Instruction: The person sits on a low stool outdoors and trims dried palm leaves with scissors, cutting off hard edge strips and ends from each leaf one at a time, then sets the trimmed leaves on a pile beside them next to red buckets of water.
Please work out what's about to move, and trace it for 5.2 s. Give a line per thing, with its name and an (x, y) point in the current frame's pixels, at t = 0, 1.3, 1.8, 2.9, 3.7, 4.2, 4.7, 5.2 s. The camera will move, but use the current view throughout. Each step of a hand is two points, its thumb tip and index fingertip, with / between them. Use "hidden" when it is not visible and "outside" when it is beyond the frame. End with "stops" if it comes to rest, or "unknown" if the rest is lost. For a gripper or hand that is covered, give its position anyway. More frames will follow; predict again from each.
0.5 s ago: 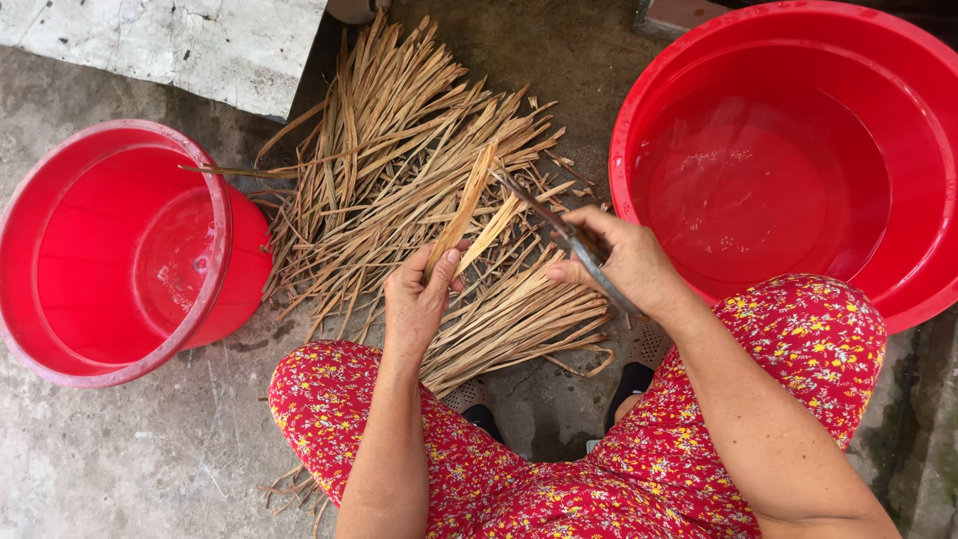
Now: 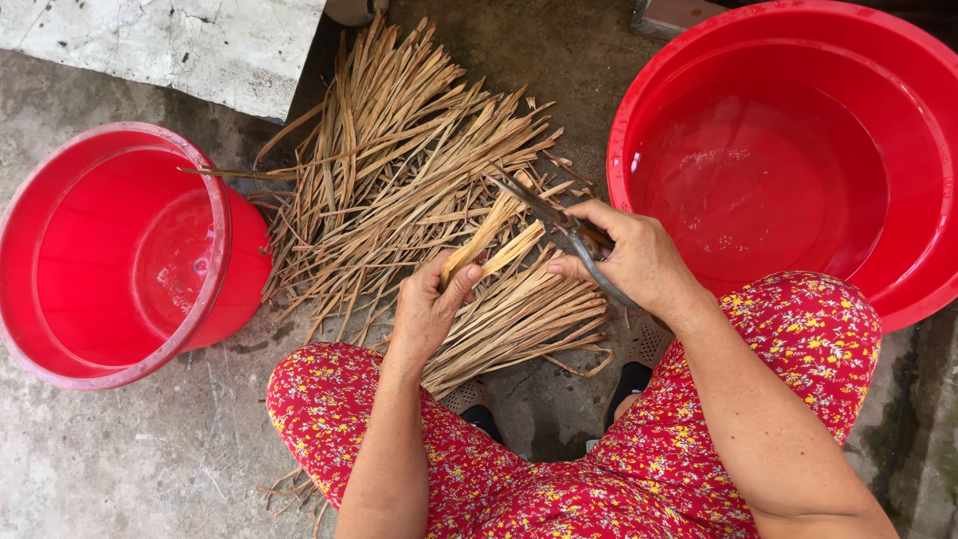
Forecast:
metal scissors: (567, 234) (614, 185) (861, 134) (676, 162) (544, 263) (579, 237) (565, 248) (560, 250)
bunch of long dried palm leaves: (461, 260) (542, 262) (635, 178) (344, 245) (484, 261) (454, 264) stops
left hand: (480, 267)/(480, 256) (515, 303)/(508, 289) (461, 276)/(437, 236) (339, 234)/(367, 223) (490, 272)/(500, 272) (465, 268)/(480, 264) (472, 280)/(477, 264) (467, 280)/(468, 265)
right hand: (554, 266)/(570, 220) (569, 216)/(583, 180) (786, 137)/(822, 115) (638, 182)/(667, 146) (526, 295)/(538, 258) (553, 258)/(567, 231) (545, 271)/(554, 247) (542, 278)/(553, 252)

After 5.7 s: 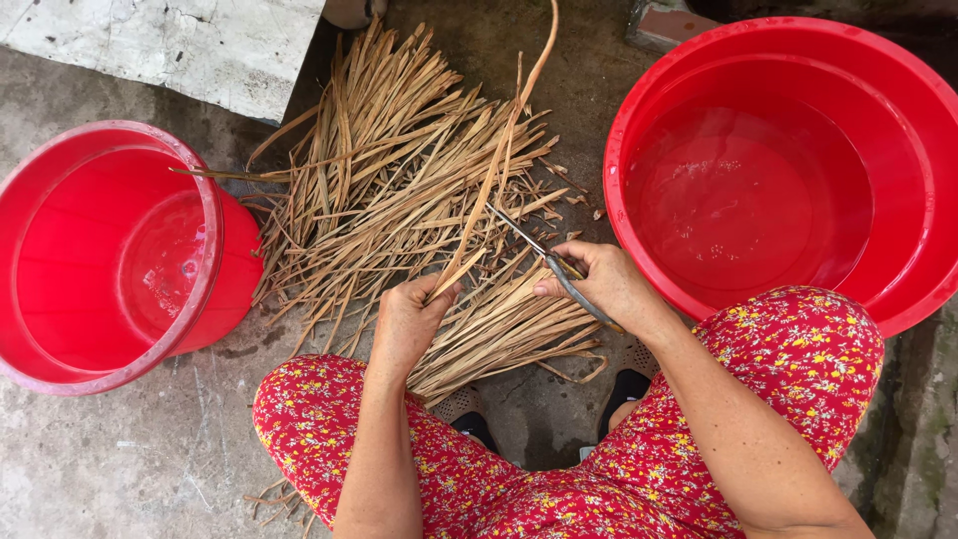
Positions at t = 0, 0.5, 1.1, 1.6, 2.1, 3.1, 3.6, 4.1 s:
metal scissors: (551, 262) (549, 267) (596, 219) (593, 208) (618, 190) stops
bunch of long dried palm leaves: (448, 275) (444, 277) (448, 292) (432, 335) (220, 270) hidden hidden hidden
pair of dried palm leaves: hidden hidden hidden hidden hidden hidden (484, 290) (465, 231)
left hand: (457, 287)/(456, 270) (451, 288)/(452, 272) (456, 309)/(458, 290) (440, 353)/(448, 329) (181, 249)/(234, 236) (475, 302)/(470, 287) (475, 300)/(465, 297) (477, 239)/(476, 236)
right hand: (536, 290)/(547, 269) (538, 296)/(546, 275) (575, 225)/(577, 221) (575, 219)/(577, 229) (599, 199)/(595, 205) (605, 209)/(600, 206) (600, 210)/(597, 204) (591, 210)/(592, 202)

